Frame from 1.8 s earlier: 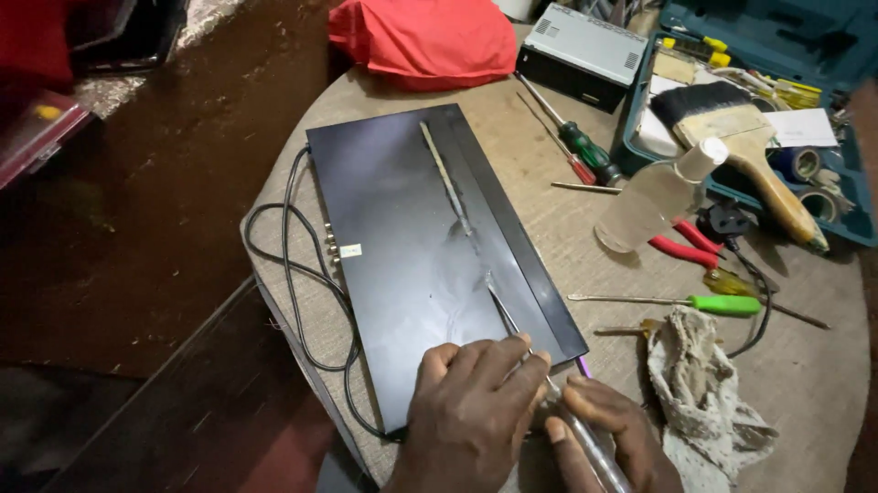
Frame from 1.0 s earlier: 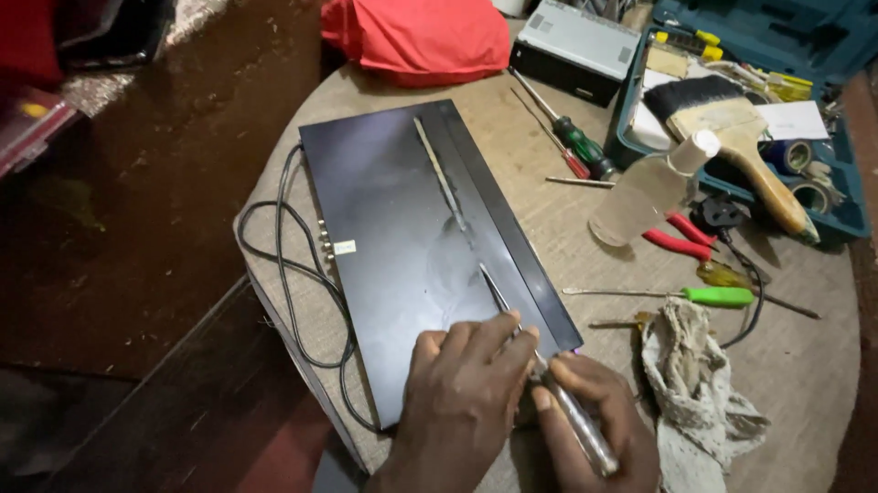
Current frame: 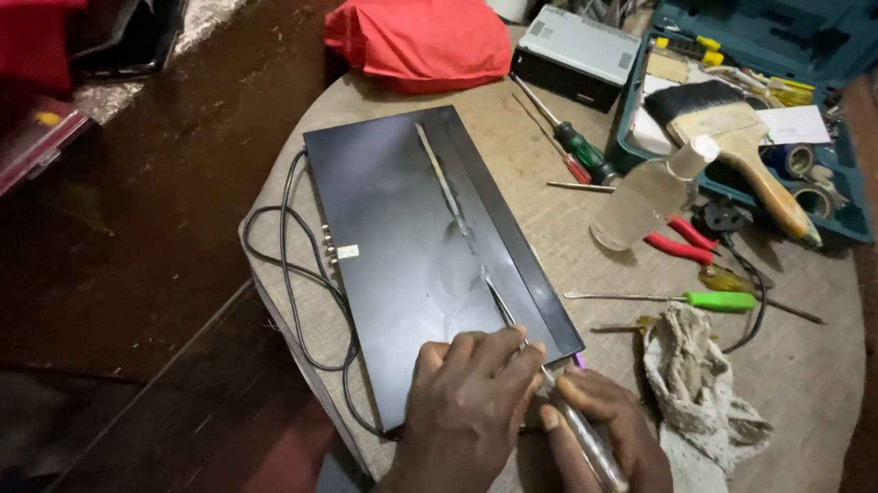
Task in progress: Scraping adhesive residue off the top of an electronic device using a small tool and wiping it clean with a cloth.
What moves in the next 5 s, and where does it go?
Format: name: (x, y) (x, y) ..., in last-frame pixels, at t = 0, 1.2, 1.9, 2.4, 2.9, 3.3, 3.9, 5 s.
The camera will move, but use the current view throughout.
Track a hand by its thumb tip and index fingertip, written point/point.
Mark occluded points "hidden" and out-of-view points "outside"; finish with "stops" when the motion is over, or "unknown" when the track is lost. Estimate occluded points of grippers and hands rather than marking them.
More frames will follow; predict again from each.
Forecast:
silver metal knife: (553, 386) (548, 375) (596, 364) (593, 382) (585, 400) (587, 394) (632, 429) (548, 402)
left hand: (528, 375)/(540, 344) (525, 361)/(537, 329) (564, 426)/(520, 341) (530, 387)/(500, 269) (567, 454)/(560, 402) (536, 420)/(535, 356) (447, 340)/(440, 328) (519, 367)/(523, 346)
right hand: (549, 409)/(563, 381) (545, 396)/(556, 365) (596, 401)/(618, 375) (594, 418)/(618, 391) (589, 425)/(623, 421) (593, 430)/(592, 403) (663, 481)/(692, 468) (541, 425)/(545, 385)

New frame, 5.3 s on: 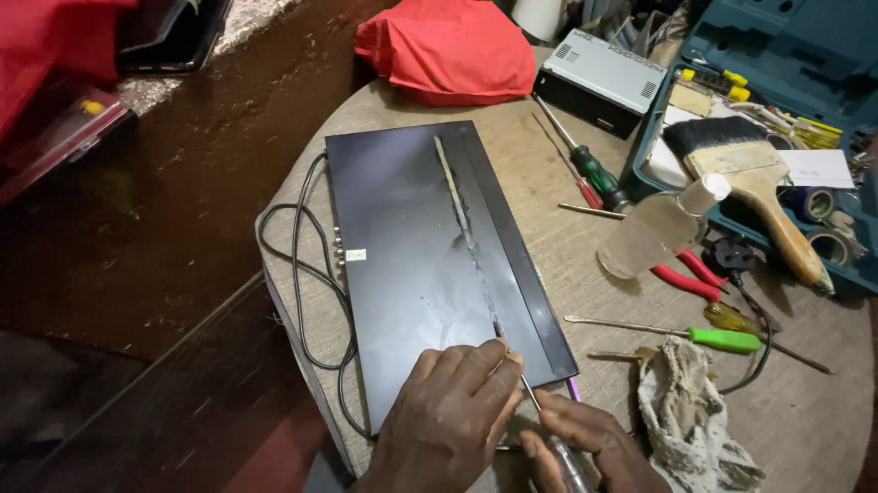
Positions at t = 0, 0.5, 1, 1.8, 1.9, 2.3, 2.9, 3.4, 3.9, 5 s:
silver metal knife: (543, 416) (542, 409) (543, 406) (540, 416) (542, 415) (538, 411) (540, 419) (545, 426) (548, 433) (548, 441)
left hand: (515, 390)/(519, 362) (524, 397)/(519, 346) (522, 403)/(517, 341) (522, 404)/(519, 355) (523, 406)/(520, 357) (522, 403)/(519, 358) (521, 411)/(520, 366) (527, 417)/(527, 377) (529, 424)/(528, 383) (527, 424)/(525, 362)
right hand: (529, 452)/(540, 408) (539, 431)/(534, 397) (542, 419)/(533, 392) (543, 438)/(540, 408) (545, 437)/(540, 410) (542, 435)/(538, 408) (542, 444)/(542, 417) (551, 456)/(548, 427) (554, 468)/(554, 436) (552, 443)/(549, 414)

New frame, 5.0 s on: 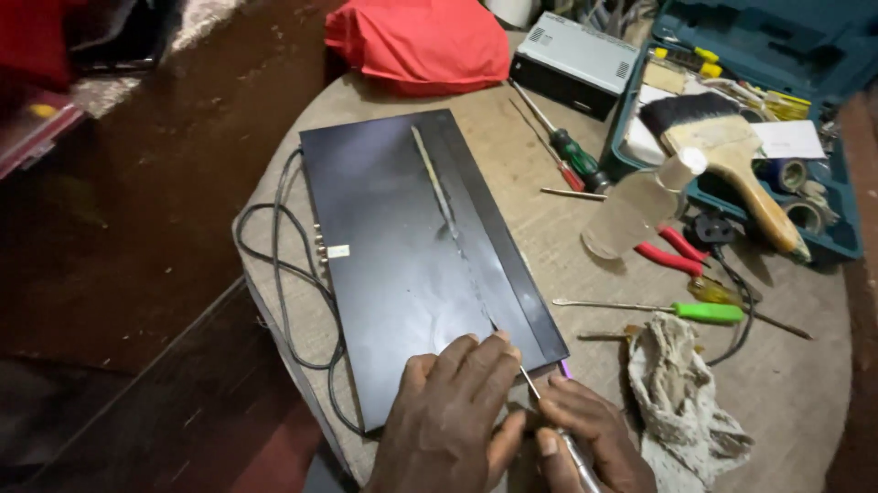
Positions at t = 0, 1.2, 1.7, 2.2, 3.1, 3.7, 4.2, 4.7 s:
silver metal knife: (542, 425) (538, 395) (538, 398) (542, 398) (539, 401) (544, 424) (540, 422) (540, 416)
left hand: (521, 409)/(514, 348) (517, 409)/(507, 337) (515, 411)/(508, 339) (518, 409)/(510, 341) (516, 409)/(507, 340) (521, 435)/(522, 380) (519, 435)/(520, 374) (520, 430)/(516, 362)
right hand: (546, 426)/(541, 397) (536, 418)/(532, 388) (540, 420)/(535, 390) (541, 421)/(537, 390) (538, 420)/(535, 390) (557, 463)/(551, 431) (550, 455)/(545, 423) (544, 442)/(540, 409)

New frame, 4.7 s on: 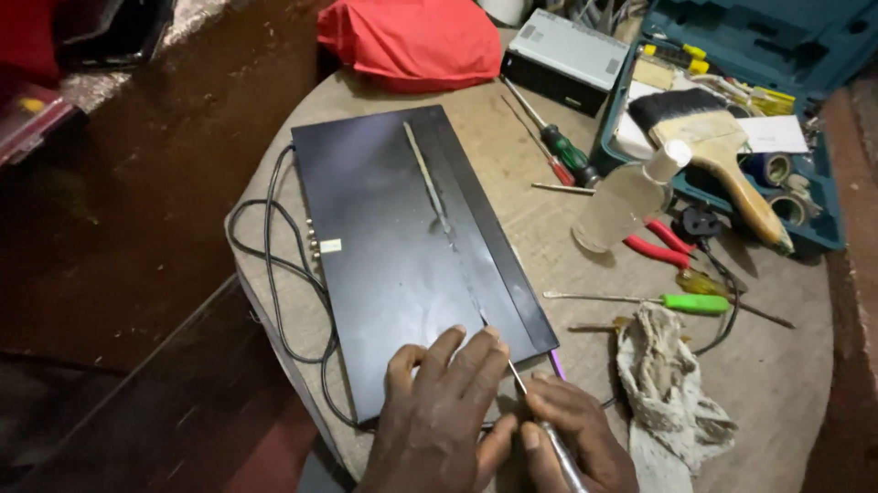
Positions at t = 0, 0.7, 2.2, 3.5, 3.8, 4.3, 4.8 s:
silver metal knife: (531, 405) (536, 403) (542, 424) (535, 403) (532, 403) (528, 392) (528, 389)
left hand: (511, 420)/(507, 352) (513, 425)/(510, 354) (525, 463)/(518, 382) (510, 425)/(504, 350) (515, 426)/(504, 346) (512, 427)/(500, 337) (508, 424)/(500, 337)
right hand: (536, 431)/(531, 399) (539, 428)/(537, 398) (557, 465)/(552, 430) (533, 428)/(526, 397) (535, 424)/(530, 394) (530, 417)/(526, 387) (529, 413)/(527, 384)

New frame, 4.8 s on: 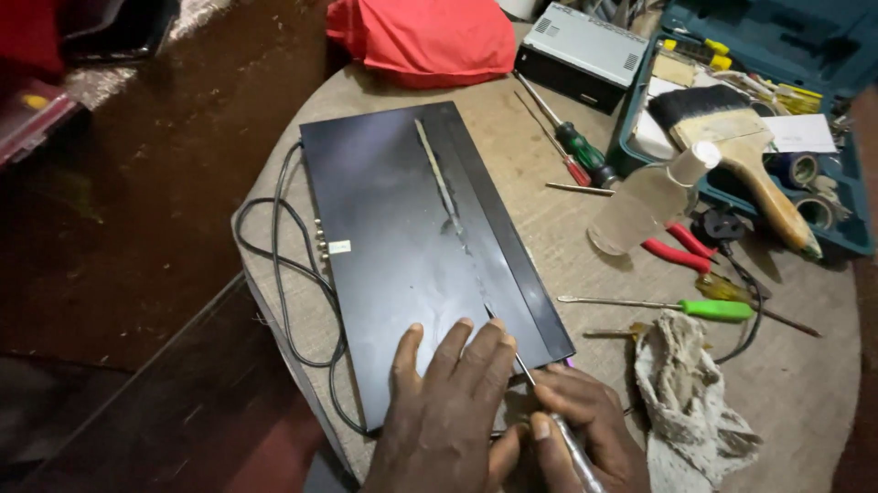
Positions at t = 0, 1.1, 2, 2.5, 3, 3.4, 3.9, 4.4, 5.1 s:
silver metal knife: (542, 397) (543, 393) (540, 390) (535, 382) (535, 372) (534, 369) (534, 366) (531, 356) (531, 352)
left hand: (520, 432)/(513, 342) (521, 429)/(510, 335) (519, 431)/(510, 333) (517, 418)/(506, 322) (518, 409)/(504, 316) (519, 415)/(509, 315) (519, 404)/(503, 307) (516, 394)/(500, 298) (517, 400)/(498, 295)
right hand: (543, 421)/(541, 392) (542, 414)/(537, 382) (541, 412)/(538, 382) (535, 400)/(531, 372) (532, 392)/(529, 365) (533, 391)/(530, 365) (529, 382)/(529, 352) (527, 371)/(525, 344) (525, 368)/(525, 340)

